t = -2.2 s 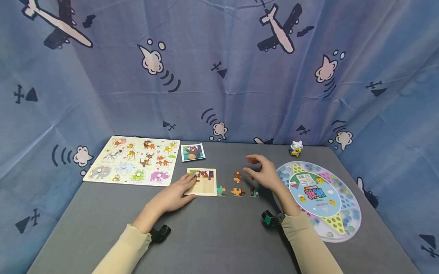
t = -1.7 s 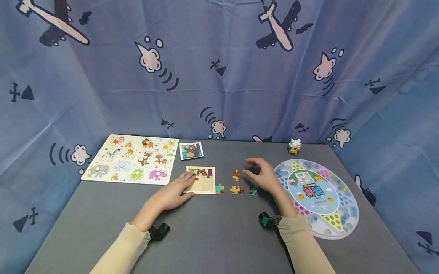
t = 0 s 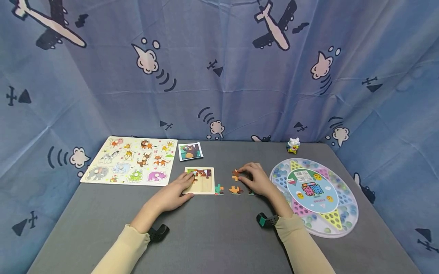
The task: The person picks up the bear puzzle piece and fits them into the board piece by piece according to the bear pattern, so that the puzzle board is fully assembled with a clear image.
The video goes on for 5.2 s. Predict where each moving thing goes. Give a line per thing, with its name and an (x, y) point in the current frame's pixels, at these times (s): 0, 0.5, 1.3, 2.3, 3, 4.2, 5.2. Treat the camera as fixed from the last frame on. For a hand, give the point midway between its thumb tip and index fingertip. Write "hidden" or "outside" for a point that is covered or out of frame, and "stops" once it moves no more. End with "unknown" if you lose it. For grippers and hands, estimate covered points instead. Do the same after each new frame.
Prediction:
brown and orange bear puzzle piece: (235, 175) (236, 170) (236, 167) (199, 177) stops
right hand: (245, 175) (247, 169) (246, 167) (210, 176) stops

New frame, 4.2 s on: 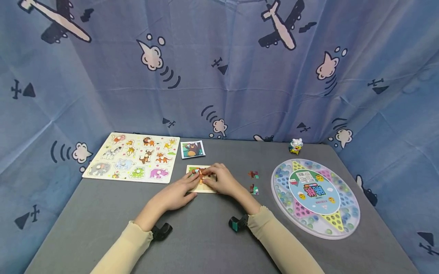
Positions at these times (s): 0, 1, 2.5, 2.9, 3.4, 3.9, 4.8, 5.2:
dark brown puzzle piece: (254, 174) (254, 174) (254, 174) (254, 174) (254, 174) (253, 174) (247, 165) (234, 163)
right hand: (210, 176) (209, 177) (267, 164) (264, 171) (263, 175) (263, 175) (256, 166) (245, 164)

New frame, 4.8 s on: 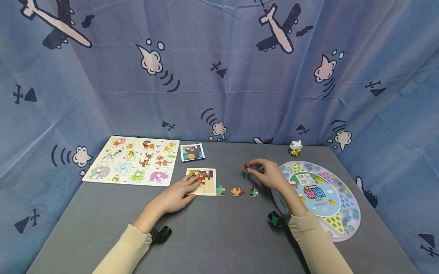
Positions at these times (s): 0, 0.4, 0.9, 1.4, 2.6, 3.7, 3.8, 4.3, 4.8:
dark brown puzzle piece: (246, 167) (234, 166) (211, 173) (210, 178) stops
right hand: (256, 168) (244, 167) (222, 173) (218, 178) (218, 180) (217, 181) (217, 181) (218, 181) (222, 177)

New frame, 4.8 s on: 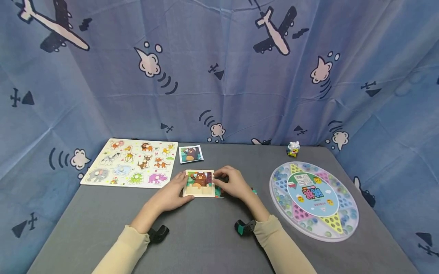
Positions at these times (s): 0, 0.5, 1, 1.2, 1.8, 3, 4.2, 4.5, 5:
teal puzzle piece: (219, 192) (219, 192) (219, 192) (219, 192) (220, 190) (213, 179) (191, 185) stops
right hand: (220, 178) (228, 188) (230, 194) (230, 193) (230, 191) (223, 180) (201, 188) stops

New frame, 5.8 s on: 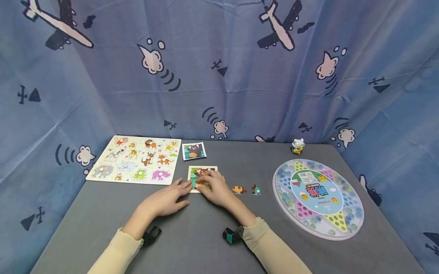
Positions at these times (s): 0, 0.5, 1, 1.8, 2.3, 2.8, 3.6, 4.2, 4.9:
left hand: (199, 194) (200, 194) (203, 183) stops
right hand: (203, 185) (203, 185) (204, 182) (205, 180) (234, 168) (250, 180) (248, 191) (247, 190) (249, 184)

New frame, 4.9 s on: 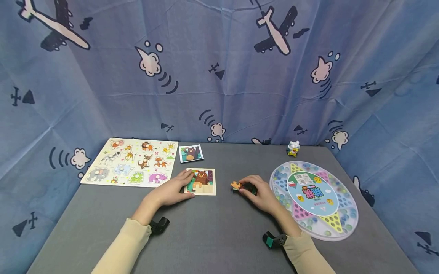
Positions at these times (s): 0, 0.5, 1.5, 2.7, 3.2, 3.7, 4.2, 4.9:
orange puzzle piece: (236, 185) (227, 182) (198, 185) stops
right hand: (246, 186) (237, 183) (209, 187) stops

